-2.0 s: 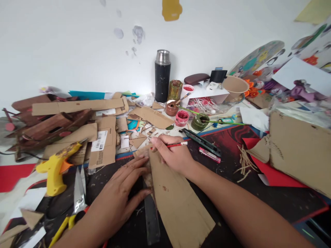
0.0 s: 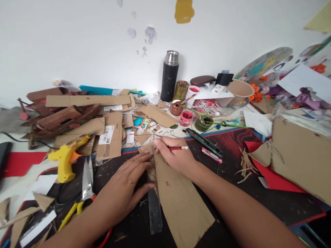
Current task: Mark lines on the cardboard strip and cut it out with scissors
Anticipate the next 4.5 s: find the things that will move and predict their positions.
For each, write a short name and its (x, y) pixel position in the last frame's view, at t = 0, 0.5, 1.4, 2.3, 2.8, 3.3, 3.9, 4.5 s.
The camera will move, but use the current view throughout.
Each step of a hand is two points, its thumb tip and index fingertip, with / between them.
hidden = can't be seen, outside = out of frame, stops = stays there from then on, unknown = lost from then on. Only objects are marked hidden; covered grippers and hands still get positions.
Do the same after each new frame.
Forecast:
wide brown cardboard strip: (176, 193) (176, 193) (176, 193) (175, 191) (156, 194) stops
clear plastic ruler: (153, 189) (153, 190) (153, 190) (160, 203) (140, 200) (149, 199) (164, 181) (165, 180)
red pencil: (173, 148) (171, 151) (170, 151) (175, 138) (174, 144) (176, 136) (177, 136) (175, 137)
left hand: (153, 182)/(154, 166) (153, 183)/(154, 167) (154, 182)/(154, 165) (158, 195)/(164, 175) (150, 184)/(161, 164) (155, 181)/(163, 166) (156, 178)/(160, 160) (153, 179)/(160, 161)
right hand: (154, 139)/(159, 154) (152, 144)/(160, 159) (148, 148)/(159, 166) (163, 124)/(162, 143) (157, 132)/(155, 151) (162, 125)/(160, 142) (163, 123)/(161, 140) (160, 125)/(159, 141)

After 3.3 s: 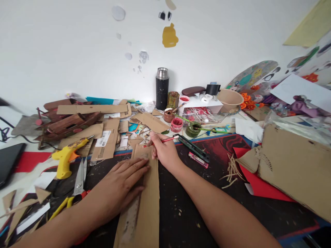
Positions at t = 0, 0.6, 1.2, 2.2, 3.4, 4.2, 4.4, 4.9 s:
clear plastic ruler: (134, 200) (151, 183) stops

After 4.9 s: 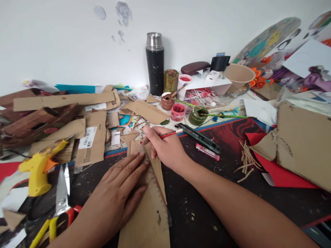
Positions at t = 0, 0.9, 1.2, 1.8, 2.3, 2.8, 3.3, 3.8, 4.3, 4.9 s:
right hand: (142, 124)/(145, 144) (142, 126)/(144, 144) (142, 126)/(144, 144) (141, 127)/(143, 145) (140, 128)/(142, 145) (139, 129)/(142, 146) (143, 126)/(147, 144) (146, 127)/(151, 144) (146, 130)/(151, 146) (143, 131)/(150, 147)

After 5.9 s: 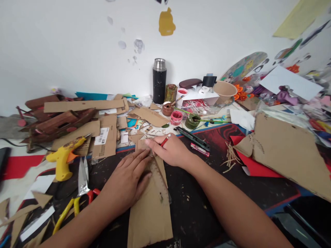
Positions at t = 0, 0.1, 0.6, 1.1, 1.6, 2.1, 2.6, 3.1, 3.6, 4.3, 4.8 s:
wide brown cardboard strip: (150, 191) (150, 191) (150, 191) (150, 191) (150, 191) (163, 190) (166, 189) stops
clear plastic ruler: (157, 172) (157, 172) (157, 173) (157, 173) (158, 174) (164, 181) (152, 184) (152, 178) stops
red pencil: (163, 143) (163, 143) (163, 142) (171, 134) (171, 132) (159, 134) (174, 129) (172, 130) (169, 132) (170, 132) (172, 130)
left hand: (149, 171)/(152, 157) (148, 171)/(153, 157) (149, 171)/(153, 158) (149, 172)/(152, 159) (149, 173)/(154, 160) (154, 183)/(158, 169) (149, 183)/(153, 167) (150, 174)/(155, 160) stops
right hand: (145, 140)/(156, 154) (145, 141)/(156, 154) (144, 142)/(158, 155) (155, 125)/(158, 141) (156, 122)/(157, 137) (143, 126)/(146, 141) (160, 119)/(158, 133) (158, 120)/(158, 134) (156, 120)/(157, 136) (156, 121)/(156, 135) (159, 119)/(159, 135)

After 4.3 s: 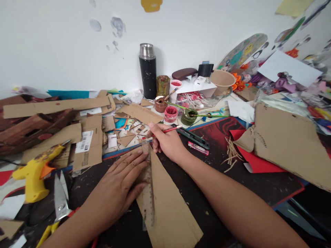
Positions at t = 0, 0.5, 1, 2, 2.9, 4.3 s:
red pencil: (163, 132) (166, 130) (165, 132) (163, 134) (160, 137) (160, 139)
right hand: (146, 120)/(148, 137) (150, 118)/(151, 136) (150, 120)/(154, 139) (144, 125)/(155, 145) (143, 132)/(155, 146) (141, 133)/(155, 147)

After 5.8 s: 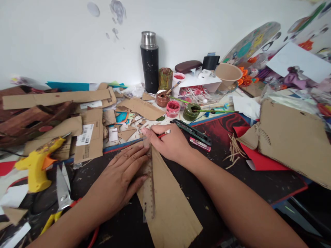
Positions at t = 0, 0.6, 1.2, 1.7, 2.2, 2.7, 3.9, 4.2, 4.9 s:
clear plastic ruler: (148, 178) (148, 179) (148, 178) (148, 179) (148, 178) (148, 179) (148, 179) (148, 179) (127, 209)
red pencil: (160, 136) (160, 137) (162, 134) (162, 135) (159, 138) (157, 139) (154, 141) (156, 136) (170, 122)
left hand: (145, 174)/(151, 157) (146, 175)/(151, 158) (146, 174)/(151, 158) (146, 174)/(150, 158) (146, 174)/(151, 158) (146, 174)/(150, 156) (145, 175)/(149, 157) (146, 174)/(151, 156) (145, 178)/(143, 178)
right hand: (141, 129)/(156, 144) (140, 130)/(155, 143) (141, 128)/(156, 143) (141, 129)/(156, 143) (139, 134)/(154, 149) (134, 139)/(157, 150) (131, 147)/(155, 156) (134, 141)/(155, 153) (149, 114)/(156, 133)

